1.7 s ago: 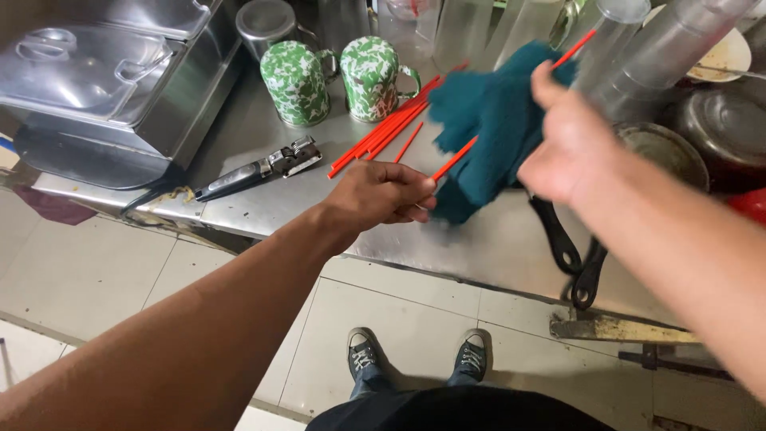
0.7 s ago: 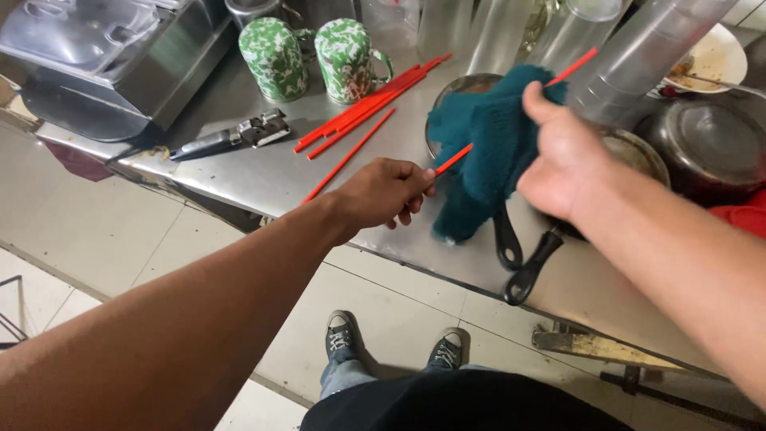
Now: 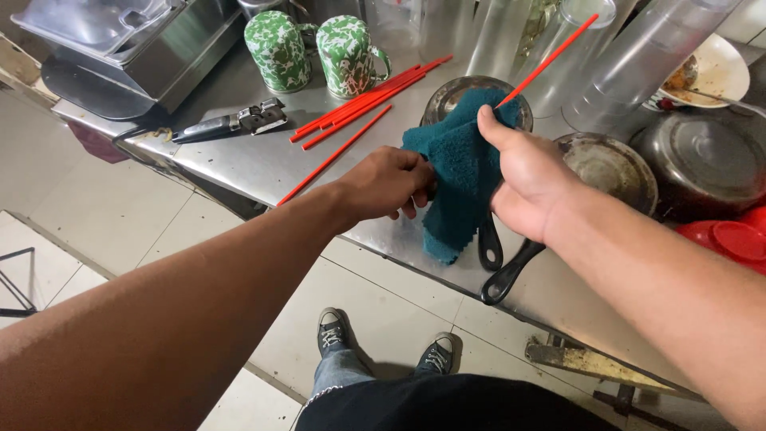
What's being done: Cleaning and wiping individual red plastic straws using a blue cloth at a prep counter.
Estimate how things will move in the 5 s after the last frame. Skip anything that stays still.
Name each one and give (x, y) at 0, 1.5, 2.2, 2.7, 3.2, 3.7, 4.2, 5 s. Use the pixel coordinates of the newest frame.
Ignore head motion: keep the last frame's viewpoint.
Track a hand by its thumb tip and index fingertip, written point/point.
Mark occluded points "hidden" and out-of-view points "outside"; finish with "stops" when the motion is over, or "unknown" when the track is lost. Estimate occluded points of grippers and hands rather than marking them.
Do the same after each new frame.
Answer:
teal blue cloth: (461, 165) (375, 139) (385, 147) (469, 136) (438, 153) (485, 177) (464, 204) (457, 193)
red plastic straw: (507, 101) (403, 87) (387, 115) (418, 128) (467, 72) (512, 113) (463, 154) (446, 129)
left hand: (435, 164)/(428, 194) (349, 126)/(340, 162) (353, 130)/(342, 169) (340, 151)/(335, 191) (414, 117)/(413, 140) (431, 130)/(426, 134) (448, 72)/(456, 79) (436, 73)/(426, 75)
right hand: (487, 106)/(464, 118) (398, 81)/(384, 95) (410, 86)/(402, 98) (511, 77)/(497, 85) (463, 91)/(438, 109) (505, 115)/(487, 137) (459, 145)/(447, 165) (446, 152)/(439, 161)

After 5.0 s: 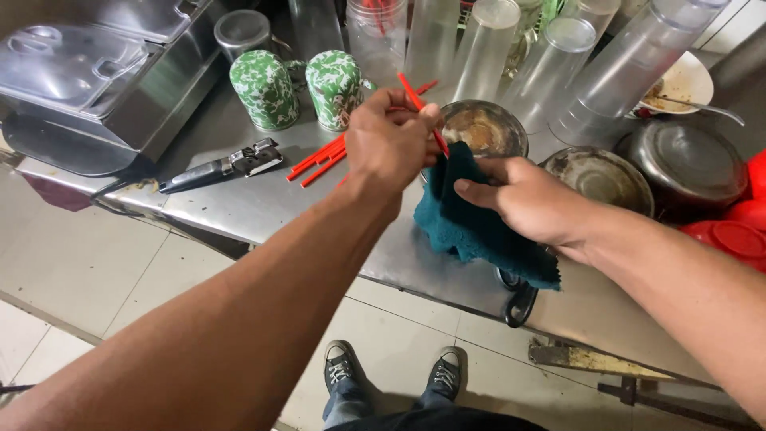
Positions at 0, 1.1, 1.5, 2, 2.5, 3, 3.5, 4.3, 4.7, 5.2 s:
teal blue cloth: (469, 225) (379, 194) (394, 201) (415, 148) (469, 164) (484, 124) (468, 161) (422, 208) (410, 185) (378, 191)
red plastic straw: (450, 160) (336, 96) (288, 46) (400, 109) (452, 175) (441, 154) (484, 111) (393, 158) (365, 162) (344, 164)
left hand: (434, 106)/(422, 107) (340, 86)/(355, 94) (298, 29)/(315, 48) (404, 99)/(410, 97) (449, 180)/(450, 180) (423, 164)/(423, 172) (475, 116)/(473, 108) (370, 165)/(384, 145) (322, 169)/(322, 161) (324, 169)/(320, 173)
right hand: (455, 186)/(445, 192) (350, 133)/(347, 159) (369, 144)/(370, 172) (462, 69)/(410, 92) (514, 100)/(477, 115) (540, 54)/(497, 69) (502, 88)/(457, 117) (384, 171)/(406, 185) (393, 157)/(409, 161) (363, 171)/(382, 153)

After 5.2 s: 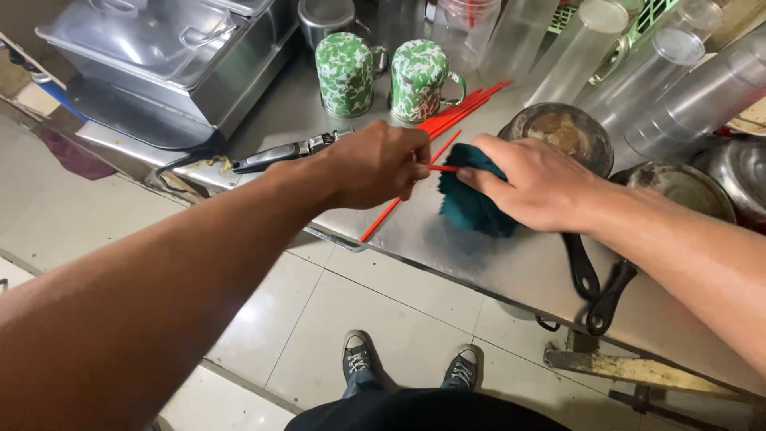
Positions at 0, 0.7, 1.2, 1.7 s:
teal blue cloth: (473, 198) (496, 196) (520, 212) (553, 204)
red plastic straw: (443, 168) (468, 169) (499, 185) (535, 174)
left hand: (427, 171)/(417, 174) (446, 168)/(433, 175) (493, 189)/(479, 197) (528, 174)/(510, 180)
right hand: (463, 176)/(479, 159) (499, 175)/(510, 167) (513, 182)/(523, 179) (554, 178)/(575, 181)

